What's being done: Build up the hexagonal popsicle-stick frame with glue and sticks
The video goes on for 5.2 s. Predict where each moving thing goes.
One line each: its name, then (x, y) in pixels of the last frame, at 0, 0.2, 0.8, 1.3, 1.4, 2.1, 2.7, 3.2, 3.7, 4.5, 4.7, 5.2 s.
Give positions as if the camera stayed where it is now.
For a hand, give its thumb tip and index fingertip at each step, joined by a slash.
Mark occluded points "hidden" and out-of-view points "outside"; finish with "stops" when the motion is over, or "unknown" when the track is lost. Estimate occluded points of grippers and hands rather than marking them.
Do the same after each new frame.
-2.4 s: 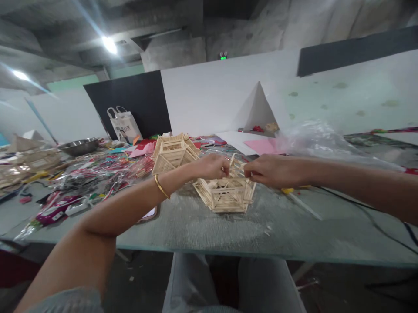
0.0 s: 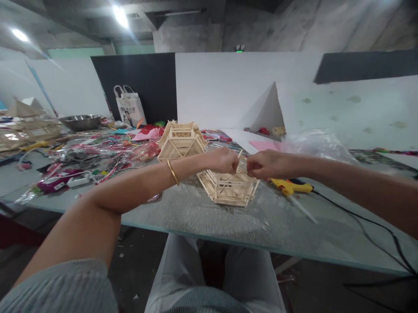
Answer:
right hand: (256, 174)/(254, 176) (255, 174)/(254, 175) (256, 172)/(257, 174) (251, 169)/(254, 168) (249, 167)/(252, 167) (245, 164)/(242, 168) (252, 170)/(247, 174) (254, 169)/(248, 174) (252, 169)/(246, 174) (258, 168)/(247, 173) (256, 168)/(249, 174) (253, 169)/(247, 173)

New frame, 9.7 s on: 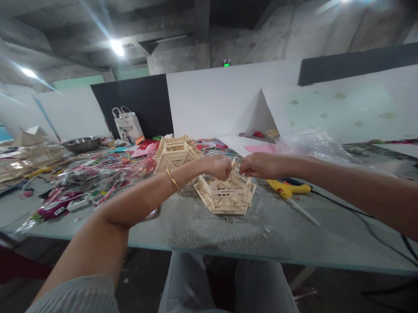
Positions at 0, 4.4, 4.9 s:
thin wooden stick: (233, 164) (271, 219) (271, 219)
right hand: (248, 172)/(244, 178) (233, 159)/(229, 165) (226, 167)/(231, 170)

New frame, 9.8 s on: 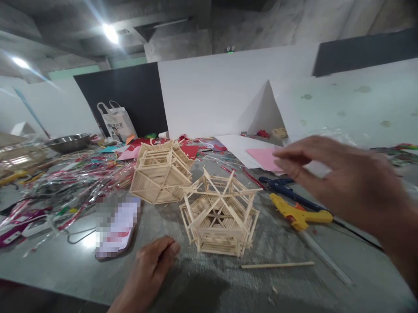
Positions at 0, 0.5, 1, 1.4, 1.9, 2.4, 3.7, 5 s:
left hand: (176, 245)/(174, 261) (172, 247)/(173, 251) (166, 245)/(158, 268) (168, 246)/(161, 269) (167, 248)/(159, 270) (168, 248)/(160, 269) (168, 249)/(162, 269) (207, 191)/(200, 201)
right hand: (287, 158)/(279, 158) (264, 153)/(261, 158) (232, 189)/(230, 193) (225, 194)/(228, 200) (226, 195)/(229, 200) (225, 195)/(227, 197) (229, 204)/(223, 213) (267, 186)/(250, 186)

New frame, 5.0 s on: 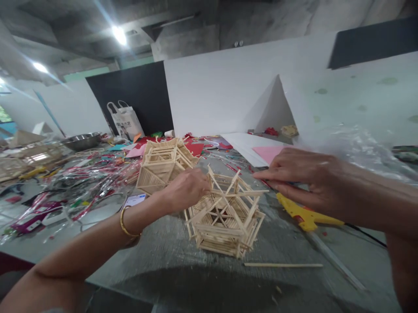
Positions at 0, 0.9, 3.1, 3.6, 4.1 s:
left hand: (211, 188)/(203, 198) (270, 176)/(266, 184) (178, 209)/(182, 210) (183, 209)/(190, 207) (200, 198)/(205, 198)
right hand: (271, 183)/(254, 183) (286, 159)/(273, 161) unknown

